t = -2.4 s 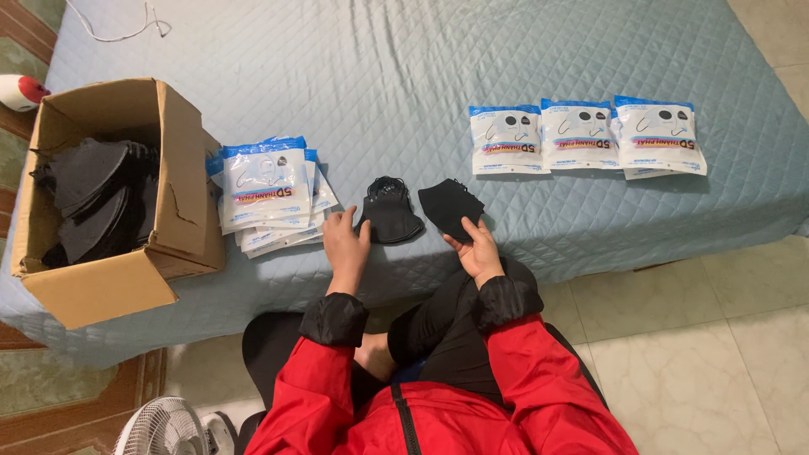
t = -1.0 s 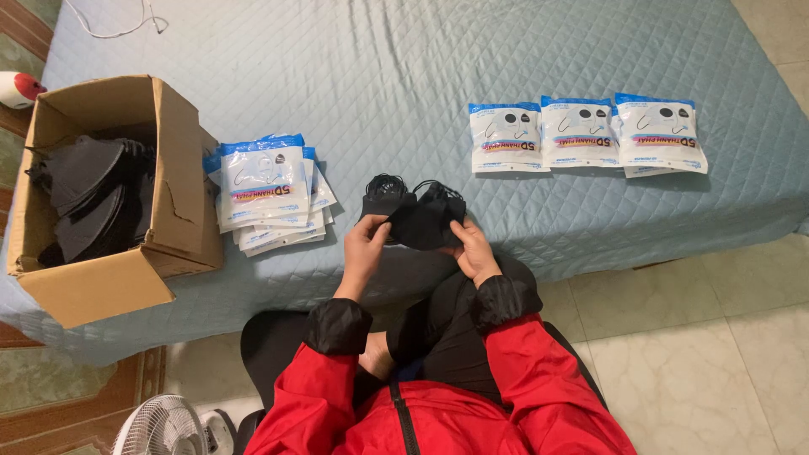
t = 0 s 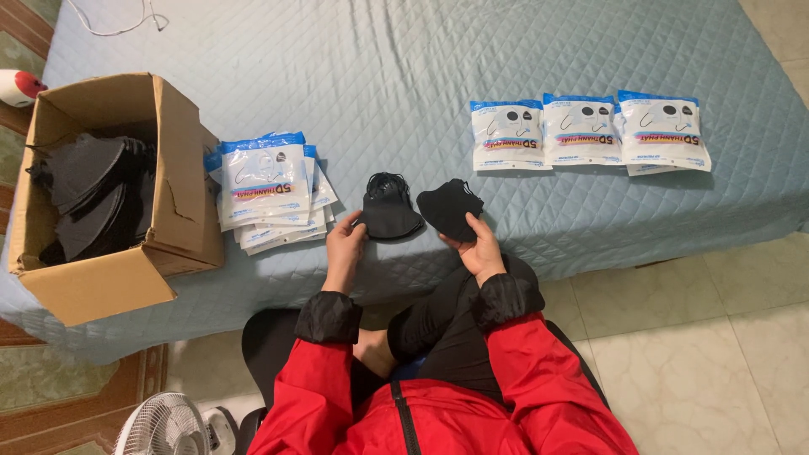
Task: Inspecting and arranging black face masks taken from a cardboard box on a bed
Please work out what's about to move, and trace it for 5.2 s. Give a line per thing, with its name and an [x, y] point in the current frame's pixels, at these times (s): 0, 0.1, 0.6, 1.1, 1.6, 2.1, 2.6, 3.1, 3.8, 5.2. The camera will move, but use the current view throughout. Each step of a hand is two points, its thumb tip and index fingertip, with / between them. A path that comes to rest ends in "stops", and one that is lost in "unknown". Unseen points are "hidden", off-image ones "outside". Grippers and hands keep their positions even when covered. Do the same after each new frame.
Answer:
bunch of black face masks: [450, 210] [447, 214] [443, 219] [443, 220] [438, 221] [427, 231] [427, 227] [449, 213] [449, 216] [427, 225]
left hand: [363, 226]/[360, 211] [363, 227]/[361, 212] [363, 227]/[360, 212] [365, 228]/[359, 213] [396, 229]/[394, 213] [410, 235]/[408, 225] [398, 227]/[400, 211] [366, 220]/[362, 206] [376, 224]/[360, 205] [392, 242]/[387, 208]
right hand: [468, 212]/[464, 207] [463, 212]/[456, 209] [451, 219]/[444, 221] [452, 219]/[441, 218] [450, 220]/[439, 220] [433, 228]/[425, 230] [438, 225]/[429, 226] [462, 213]/[455, 212] [461, 214]/[454, 212] [441, 222]/[428, 221]

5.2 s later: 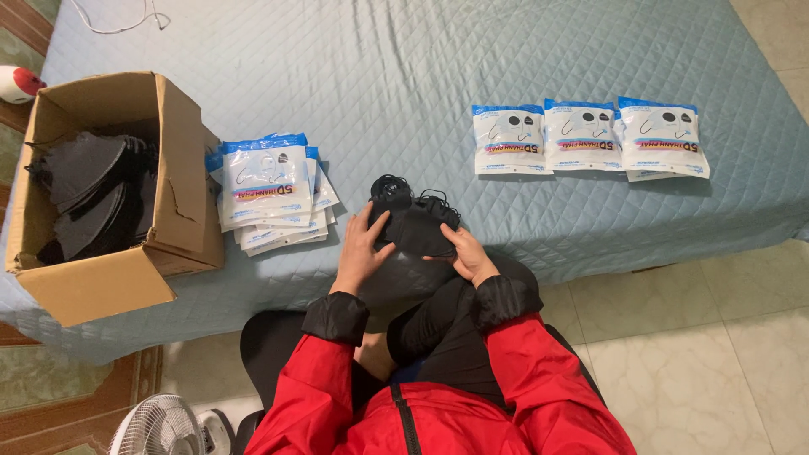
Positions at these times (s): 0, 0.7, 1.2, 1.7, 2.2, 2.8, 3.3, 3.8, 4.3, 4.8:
bunch of black face masks: [427, 227] [435, 222] [431, 224] [447, 216] [449, 215] [445, 218] [439, 222] [431, 225] [431, 227] [448, 216]
left hand: [392, 244]/[388, 210] [393, 239]/[381, 207] [400, 234]/[395, 226] [362, 217]/[359, 215] [364, 225]/[362, 217] [363, 223]/[358, 211] [356, 229]/[352, 216] [403, 233]/[395, 211] [405, 235]/[405, 227] [368, 215]/[364, 209]
right hand: [441, 225]/[428, 224] [452, 215]/[436, 215] [443, 223]/[430, 224] [463, 212]/[450, 213] [473, 207]/[453, 209] [476, 207]/[450, 209] [466, 209]/[442, 212] [455, 213]/[435, 215] [450, 218]/[433, 220] [469, 209]/[454, 209]

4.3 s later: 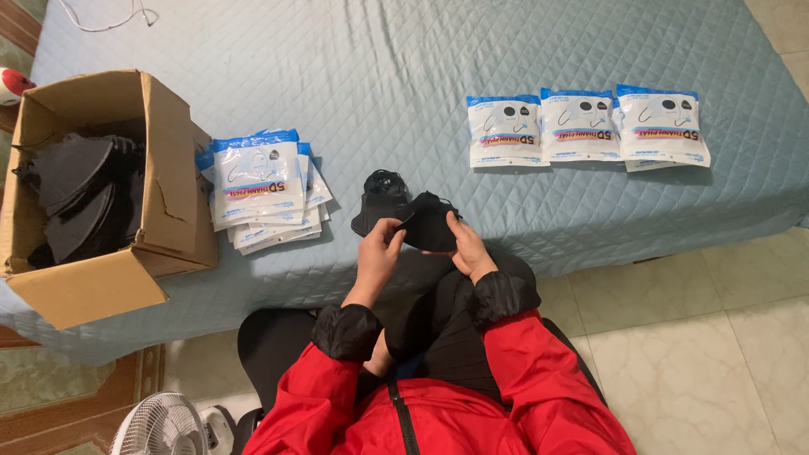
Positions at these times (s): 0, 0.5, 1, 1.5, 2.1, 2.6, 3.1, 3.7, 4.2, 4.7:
bunch of black face masks: [427, 222] [445, 211] [447, 209] [446, 210] [438, 213] [427, 221] [427, 220] [428, 221] [437, 217] [447, 205]
left hand: [401, 232]/[401, 223] [363, 212]/[359, 206] [361, 222]/[358, 209] [362, 224]/[360, 211] [358, 222]/[356, 209] [396, 229]/[389, 205] [401, 232]/[392, 209] [403, 233]/[397, 225] [386, 221]/[383, 224] [358, 224]/[346, 212]
right hand: [447, 213]/[430, 215] [466, 204]/[451, 204] [469, 202]/[456, 202] [472, 202]/[452, 203] [467, 202]/[444, 204] [450, 211]/[436, 212] [449, 213]/[436, 216] [447, 215]/[434, 220] [452, 211]/[444, 212] [467, 205]/[460, 205]

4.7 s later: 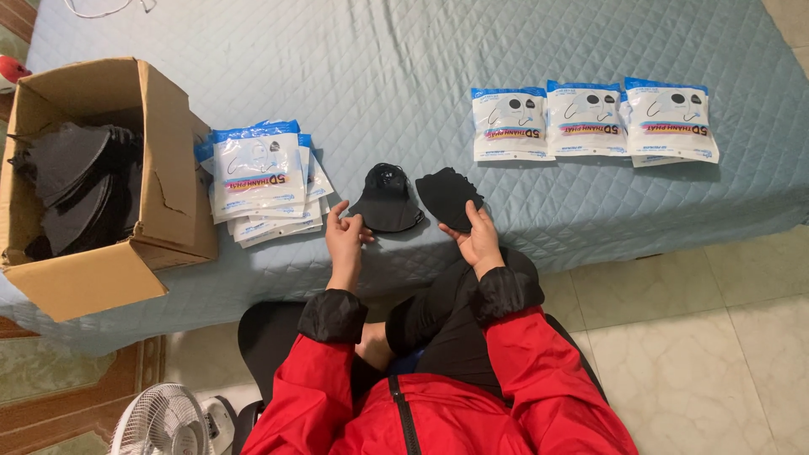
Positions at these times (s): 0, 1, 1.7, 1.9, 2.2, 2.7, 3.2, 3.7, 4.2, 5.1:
bunch of black face masks: [449, 200] [438, 204] [427, 216] [428, 218] [447, 206] [447, 205] [433, 210] [427, 218] [446, 206] hidden
stack of black face masks: [386, 202] [386, 202] [386, 202] [386, 202] [386, 202] [386, 202] [386, 202] [386, 202] [386, 202] [362, 209]
left hand: [359, 218]/[346, 205] [396, 225]/[384, 202] [398, 225]/[394, 210] [393, 226]/[395, 222] [361, 204]/[365, 198] [357, 215]/[356, 206] [386, 218]/[383, 204] [400, 221]/[400, 218] [362, 207]/[359, 195] [380, 216]/[360, 204]
right hand: [469, 199]/[463, 200] [460, 205]/[454, 206] [443, 215]/[437, 213] [446, 212]/[441, 214] [457, 205]/[454, 210] [478, 198]/[454, 198] [459, 204]/[444, 201] [453, 211]/[445, 214] [463, 209]/[459, 206] [398, 212]/[413, 182]

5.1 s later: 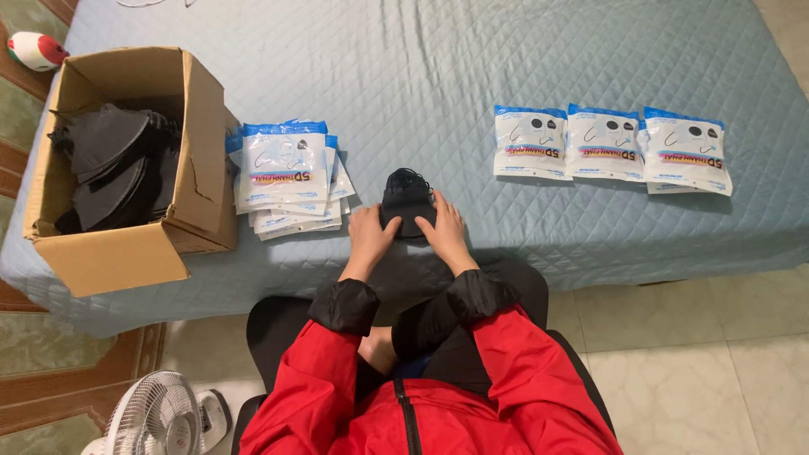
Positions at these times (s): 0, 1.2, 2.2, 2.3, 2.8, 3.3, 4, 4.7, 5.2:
stack of black face masks: [407, 206] [326, 292] [223, 320] [230, 316] [249, 319] [252, 362] [329, 361] [320, 371] [347, 355]
white and blue mask pouch: [283, 168] [283, 168] [283, 168] [283, 167] [315, 171] [389, 240] [414, 256] [407, 263] [401, 263]
left hand: [400, 220]/[380, 207] [380, 267]/[383, 250] [336, 288]/[335, 273] [338, 288]/[338, 271] [345, 292]/[345, 270] [369, 310]/[365, 275] [385, 305]/[373, 266] [371, 276]/[368, 264] [385, 293]/[368, 296]
right hand: [417, 217]/[434, 190] [401, 256]/[409, 259] [313, 206]/[304, 189] [312, 201]/[302, 185] [343, 197]/[346, 198] [392, 281]/[396, 279] [400, 298]/[405, 301] [397, 308]/[403, 309] [410, 296]/[415, 296]

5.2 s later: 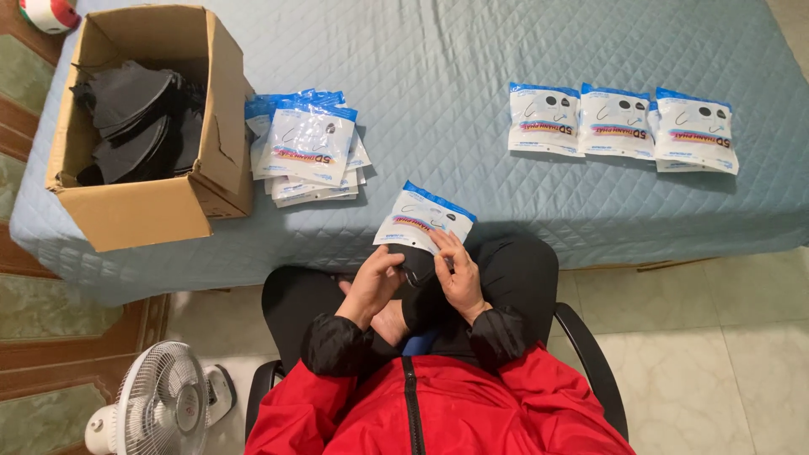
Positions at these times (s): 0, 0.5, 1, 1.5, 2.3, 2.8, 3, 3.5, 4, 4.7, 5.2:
white and blue mask pouch: [425, 224] [428, 220] [431, 227] [451, 214] [617, 126] [623, 119] stops
bundle of black face masks: [128, 97] [128, 97] [128, 97] [128, 97] [128, 97] [128, 97] [128, 97] [128, 97] [128, 97] [137, 99] [216, 88]
left hand: [407, 254]/[390, 258] [425, 239]/[420, 217] [374, 233]/[370, 233] [438, 253]/[438, 247] [426, 237]/[422, 194] [427, 238]/[423, 192] [425, 240]/[422, 192] [405, 250]/[406, 224] [175, 74]/[157, 48] [152, 102]/[143, 98] [204, 109]/[173, 72]
right hand: [432, 257]/[436, 259] [432, 256]/[434, 257] [435, 262]/[438, 260] [455, 235]/[457, 247] [616, 145]/[615, 153] [583, 163]/[584, 161] [461, 168]/[461, 156] [419, 186]/[424, 163] stops

